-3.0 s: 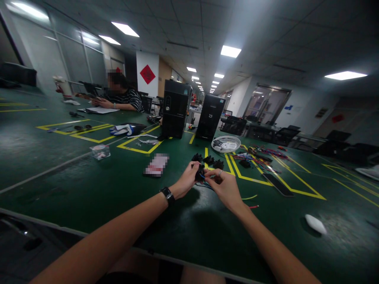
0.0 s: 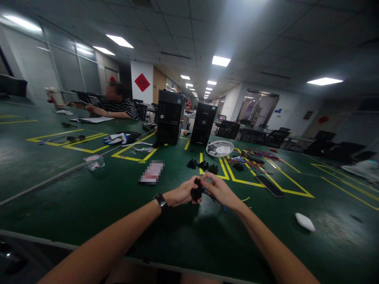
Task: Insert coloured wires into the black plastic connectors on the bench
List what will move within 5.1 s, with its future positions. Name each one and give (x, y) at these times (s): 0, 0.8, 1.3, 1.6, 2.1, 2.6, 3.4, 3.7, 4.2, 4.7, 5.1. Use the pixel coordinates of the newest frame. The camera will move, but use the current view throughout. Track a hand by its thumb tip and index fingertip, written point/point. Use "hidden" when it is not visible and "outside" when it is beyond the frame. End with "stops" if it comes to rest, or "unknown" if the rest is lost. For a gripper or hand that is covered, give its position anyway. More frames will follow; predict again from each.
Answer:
black plastic connector: (197, 191) (194, 183) (189, 177) (193, 178) hidden hidden hidden hidden (188, 175) (182, 175) (186, 177)
black plastic connector: (239, 166) (239, 166) (209, 169) (196, 177) (225, 173) (238, 175) (233, 175) stops
green wire: hidden (222, 200) (222, 200) (222, 200) (222, 200) (222, 200) hidden hidden (244, 211) (249, 203) (249, 203)
blue wire: hidden (207, 190) (207, 190) (207, 190) (207, 190) (207, 190) (207, 190) (195, 198) (230, 183) (198, 187) (204, 183)
blue wire: (214, 198) (259, 224) stops
left hand: (198, 183)/(200, 180) (194, 176)/(197, 171) (188, 170)/(188, 167) (193, 173)/(194, 169) (196, 172)/(199, 166) (199, 167)/(203, 158) (202, 171)/(205, 162) (201, 176)/(202, 164) (192, 183)/(189, 167) (191, 183)/(184, 164) (186, 177)/(186, 168)
right hand: (213, 176)/(213, 179) (242, 169)/(240, 164) (206, 172)/(207, 162) (192, 184)/(188, 168) (225, 172)/(224, 164) (241, 175)/(237, 173) (203, 188)/(203, 178) (208, 198)/(202, 198) (227, 179)/(224, 179) (197, 182)/(194, 186) (200, 181)/(198, 179)

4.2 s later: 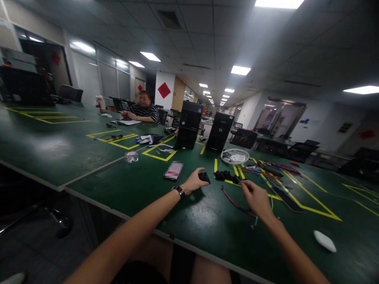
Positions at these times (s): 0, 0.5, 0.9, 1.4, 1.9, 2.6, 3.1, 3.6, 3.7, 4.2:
black plastic connector: (204, 177) (200, 176) (203, 178) (204, 180) (203, 180) (200, 176) (201, 177) (204, 176) (194, 166) (202, 175)
green wire: (256, 219) (263, 211) stops
blue wire: (244, 188) (214, 187) (220, 184) (218, 187) (218, 188) (211, 191) (215, 190) (222, 186) (221, 190) (219, 201)
left hand: (208, 184)/(206, 170) (208, 184)/(202, 167) (203, 178)/(204, 170) (204, 178)/(205, 172) (205, 179)/(205, 172) (207, 179)/(205, 173) (209, 177)/(205, 172) (199, 165)/(204, 169) (194, 157)/(199, 159) (203, 162)/(204, 168)
right hand: (241, 185)/(238, 184) (213, 184)/(210, 187) (216, 183)/(214, 182) (213, 184)/(211, 182) (214, 185)/(211, 183) (208, 189)/(204, 185) (211, 187)/(207, 188) (216, 180)/(211, 184) (214, 191)/(210, 194) (227, 195)/(227, 192)

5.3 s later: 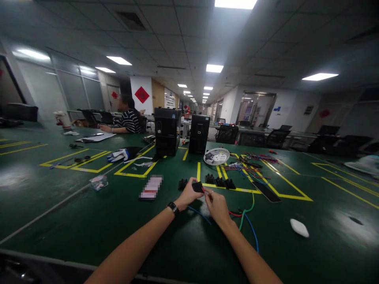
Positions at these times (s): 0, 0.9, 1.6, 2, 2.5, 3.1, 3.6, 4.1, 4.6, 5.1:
black plastic connector: (210, 179) (210, 179) (210, 179) (210, 179) (210, 179) (206, 180) (188, 182) (185, 186) (186, 189) (185, 190)
red wire: (232, 213) (229, 217) (227, 218) (223, 219) (200, 232) stops
green wire: (247, 211) (247, 211) (247, 211) (247, 211) (247, 211) (247, 211) (247, 211) (245, 213) (242, 217) (211, 214)
left hand: (203, 195)/(198, 183) (198, 189)/(198, 185) (186, 178)/(192, 179) unknown
right hand: (207, 194)/(203, 188) (201, 199)/(198, 197) (197, 198)/(194, 200) (195, 194)/(192, 196) (192, 194)/(192, 180) (202, 181)/(200, 170) (190, 187)/(185, 169) (234, 214)/(230, 210) (220, 180)/(221, 182) (192, 187)/(197, 190)

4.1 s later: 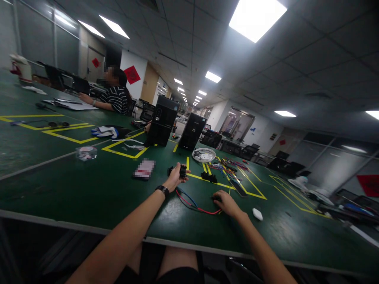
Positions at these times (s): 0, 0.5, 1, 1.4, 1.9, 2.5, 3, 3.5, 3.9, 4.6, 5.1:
black plastic connector: (182, 171) (184, 174) (184, 174) (185, 172) (191, 173) (160, 166) (191, 171) (191, 172) (192, 174) hidden hidden
black plastic connector: (205, 176) (205, 176) (205, 176) (205, 176) (205, 176) (205, 176) (205, 176) (205, 175) (205, 174) (187, 176) (187, 177)
green wire: (224, 199) (224, 201) (201, 197) (201, 197) (202, 197) (203, 201) (196, 201) stops
yellow wire: (226, 204) (226, 204) (226, 204) (226, 204) (226, 204) (226, 204) (226, 204) (226, 204) (226, 204) (223, 208) (229, 195)
left hand: (179, 162)/(186, 166) (184, 167)/(187, 165) (184, 169)/(188, 166) (185, 169)/(190, 167) (191, 171)/(194, 171) (153, 161)/(161, 158) (183, 165)/(184, 165) (181, 164)/(182, 163) (185, 165)/(185, 161) (187, 168)/(190, 168) (187, 169)/(190, 169)
right hand: (216, 200)/(213, 197) (214, 171)/(213, 173) (190, 172)/(192, 176) (189, 172)/(191, 179) (190, 175)/(190, 182) (184, 181)/(181, 185) (189, 180)/(189, 168) (194, 177)/(193, 166) (205, 178)/(203, 166) (229, 206)/(222, 202) (227, 193)/(225, 195)

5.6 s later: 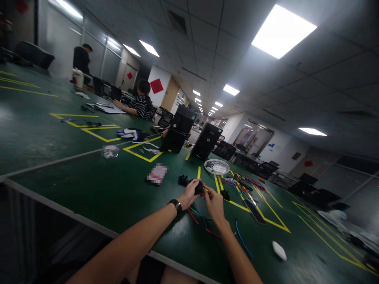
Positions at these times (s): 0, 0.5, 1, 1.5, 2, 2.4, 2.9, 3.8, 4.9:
black plastic connector: (199, 188) (200, 187) (200, 189) (201, 190) (201, 191) (200, 190) (200, 188) (210, 193) (210, 193)
black plastic connector: (225, 194) (225, 194) (225, 194) (225, 194) (225, 194) (225, 194) (225, 194) hidden (198, 189)
blue wire: (242, 240) (242, 240) (242, 240) (242, 240) (242, 240) (242, 240) (242, 240) (242, 240) (234, 212)

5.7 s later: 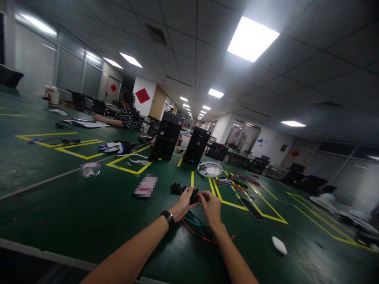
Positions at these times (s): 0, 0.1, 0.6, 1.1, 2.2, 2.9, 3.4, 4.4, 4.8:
black plastic connector: (205, 197) (205, 197) (205, 197) (205, 197) (205, 197) (218, 197) (223, 201) stops
black plastic connector: (194, 196) (195, 196) (196, 195) (196, 198) (169, 183) (181, 187) (193, 190) (182, 192) (181, 192)
blue wire: (203, 200) (203, 200) (204, 199) (204, 201) (192, 216) (205, 223) (205, 223) hidden hidden
left hand: (192, 186)/(195, 189) (193, 187)/(196, 190) (192, 189)/(194, 188) (196, 190)/(197, 190) (163, 177)/(170, 175) (185, 195)/(188, 185) (191, 197)/(196, 186) (181, 192)/(183, 186) (182, 197)/(183, 185)
right hand: (200, 194)/(199, 195) (200, 194)/(198, 195) (202, 197)/(198, 193) (202, 199)/(199, 194) (197, 207)/(192, 204) (216, 202)/(217, 191) (204, 205)/(201, 200) (199, 214)/(195, 208) (200, 207)/(195, 204)

